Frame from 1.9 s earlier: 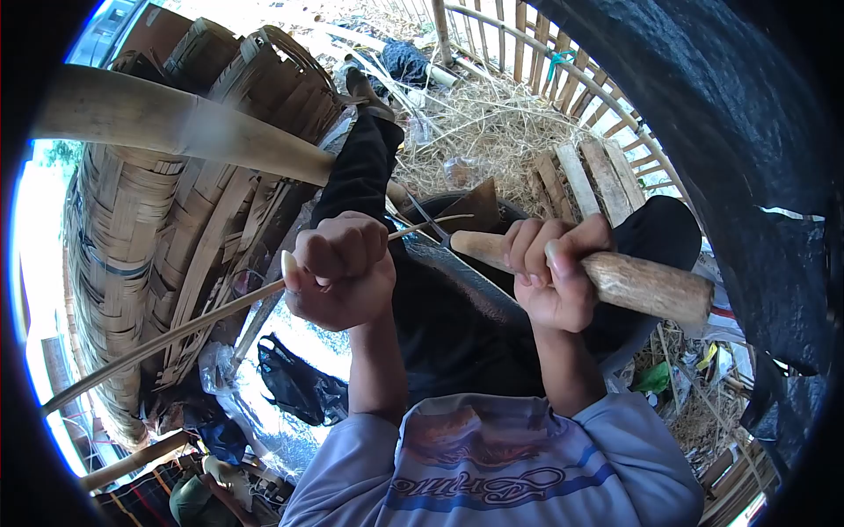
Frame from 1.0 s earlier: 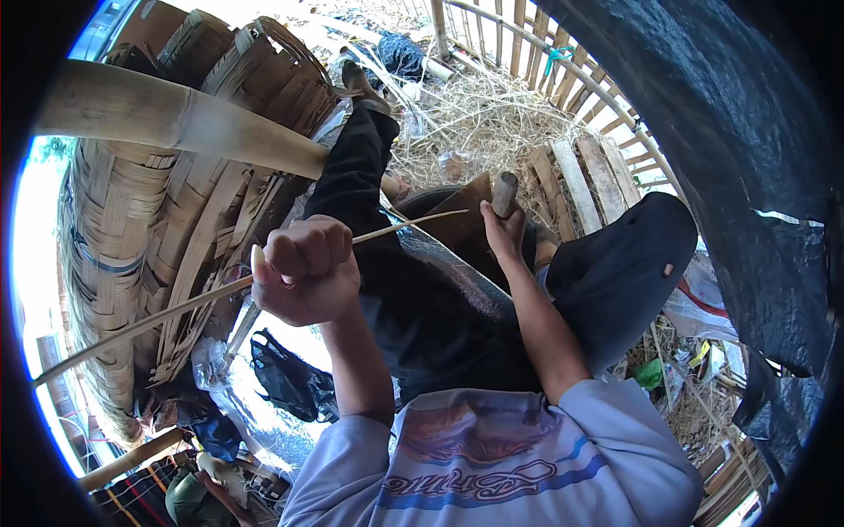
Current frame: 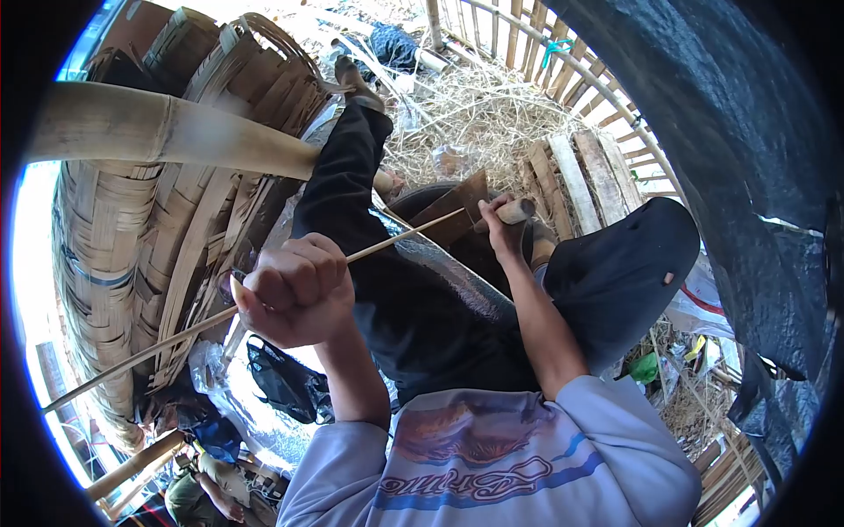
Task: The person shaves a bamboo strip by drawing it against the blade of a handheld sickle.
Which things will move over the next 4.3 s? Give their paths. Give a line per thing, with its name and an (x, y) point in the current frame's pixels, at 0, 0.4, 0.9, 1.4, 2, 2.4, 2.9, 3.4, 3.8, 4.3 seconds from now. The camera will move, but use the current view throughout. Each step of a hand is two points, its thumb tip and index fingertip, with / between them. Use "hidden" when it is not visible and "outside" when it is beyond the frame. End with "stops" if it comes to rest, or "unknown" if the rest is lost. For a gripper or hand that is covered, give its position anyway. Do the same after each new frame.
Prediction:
long thin bamboo strip: (232, 312) (229, 314) (239, 331) (223, 320) (216, 289) (219, 315) (219, 307) (219, 302) (219, 263) (242, 292)
sickle with wooden handle: (493, 220) (496, 211) (486, 218) (492, 214) (482, 220) (467, 220) (478, 222) (478, 218) (485, 223) (503, 211)
left hand: (223, 291)/(279, 306) (229, 295)/(278, 307) (239, 309)/(286, 320) (220, 290)/(265, 308) (213, 267)/(254, 290) (217, 288)/(255, 310) (217, 280)/(258, 303) (212, 278)/(256, 296) (230, 245)/(270, 245) (384, 233)/(385, 232)
right hand: (483, 200)/(492, 209) (496, 191)/(504, 201) (482, 203)/(492, 212) (491, 195)/(499, 202) (476, 202)/(484, 206) (459, 205)/(469, 209) (461, 213)/(470, 216) (466, 211)/(474, 214) (479, 211)/(483, 213) (494, 210)/(499, 206)

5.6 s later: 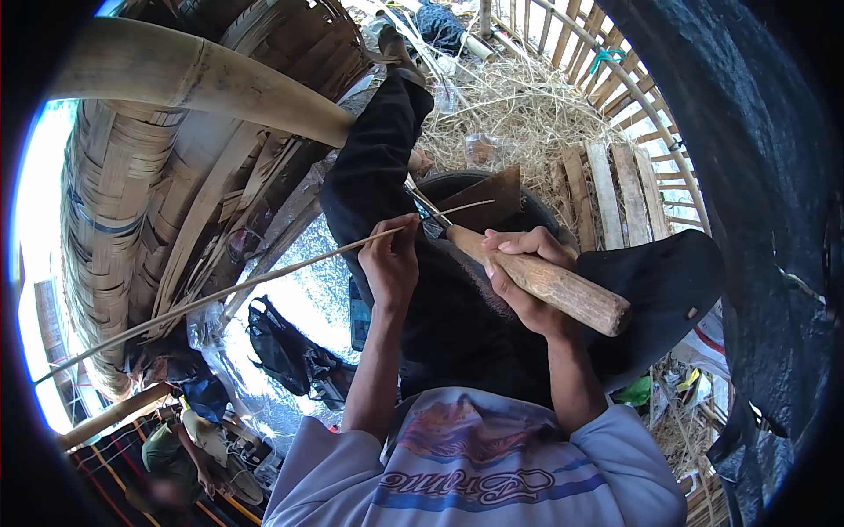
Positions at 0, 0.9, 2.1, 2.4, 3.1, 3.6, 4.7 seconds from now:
long thin bamboo strip: (261, 278) (274, 277) (291, 305) (288, 312) (286, 299) (287, 303) (287, 294)
sickle with wooden handle: (477, 246) (488, 245) (494, 255) (493, 248) (496, 251) (493, 252) (507, 245)
left hand: (414, 223)/(412, 221) (422, 225)/(418, 221) (424, 238)/(421, 236) (424, 239)/(421, 238) (423, 235)/(421, 235) (421, 237)/(417, 236) (428, 233)/(425, 231)
right hand: (488, 270)/(508, 253) (496, 266)/(513, 255) (505, 267)/(520, 258) (503, 262)/(518, 253) (508, 264)/(523, 254) (503, 267)/(519, 257) (500, 254)/(513, 242)

